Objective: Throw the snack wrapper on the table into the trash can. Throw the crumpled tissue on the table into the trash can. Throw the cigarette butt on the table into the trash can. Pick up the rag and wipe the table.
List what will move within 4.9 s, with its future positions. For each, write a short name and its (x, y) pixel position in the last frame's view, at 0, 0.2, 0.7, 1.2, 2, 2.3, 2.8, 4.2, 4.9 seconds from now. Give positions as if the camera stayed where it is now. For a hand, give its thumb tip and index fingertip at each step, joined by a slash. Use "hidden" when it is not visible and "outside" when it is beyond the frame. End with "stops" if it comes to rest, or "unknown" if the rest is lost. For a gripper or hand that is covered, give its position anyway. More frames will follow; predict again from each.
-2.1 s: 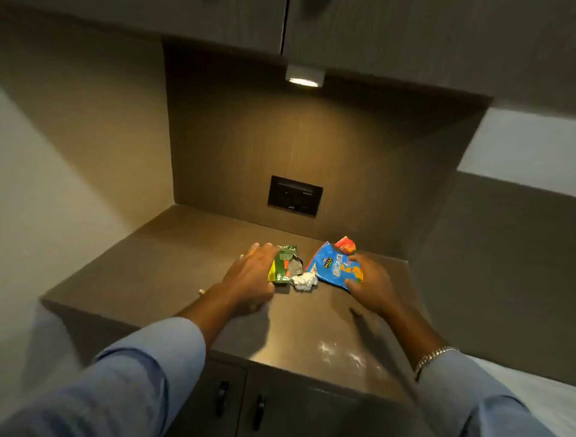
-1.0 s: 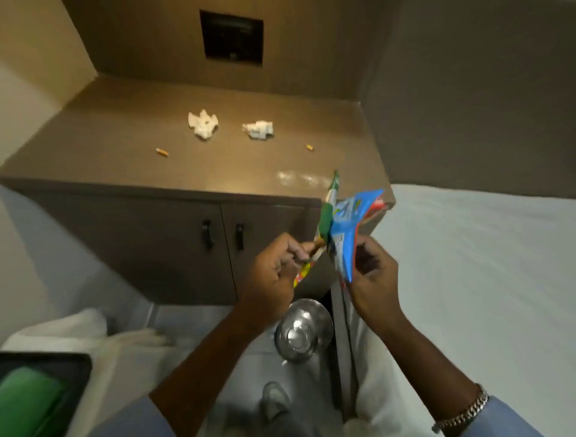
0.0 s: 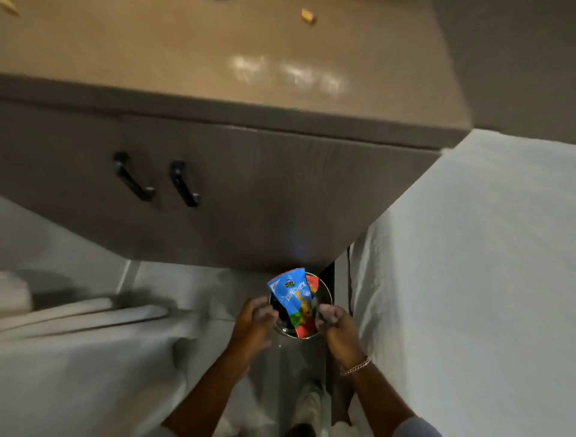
crumpled white tissue: outside outside outside (191, 29) (281, 291) hidden hidden hidden hidden
left hand: (275, 315)/(272, 302) (273, 280)/(276, 265) outside outside (297, 319)/(291, 296) (294, 304)/(292, 284) (61, 8)/outside (232, 323)/(233, 316) outside
right hand: (320, 326)/(320, 317) (330, 300)/(328, 285) outside outside (325, 309)/(323, 301) (343, 299)/(335, 291) (313, 2)/outside (340, 318)/(335, 315) outside

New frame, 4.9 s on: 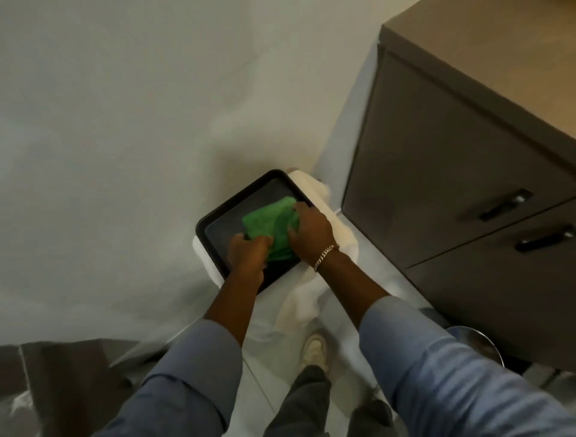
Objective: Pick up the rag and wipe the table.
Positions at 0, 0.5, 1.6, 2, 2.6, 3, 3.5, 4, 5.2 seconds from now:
green rag: (272, 226) (447, 340) outside (491, 54) outside outside outside outside (345, 270)
metal mesh trash can: (475, 347) (475, 347) (479, 257) (536, 288) outside outside outside outside (475, 386)
left hand: (271, 238)/(259, 236) (458, 346)/(457, 330) (430, 236)/(425, 228) unknown
right hand: (289, 224)/(295, 209) (443, 360)/(474, 321) outside (513, 64)/(507, 47) outside outside outside outside (359, 295)/(378, 260)

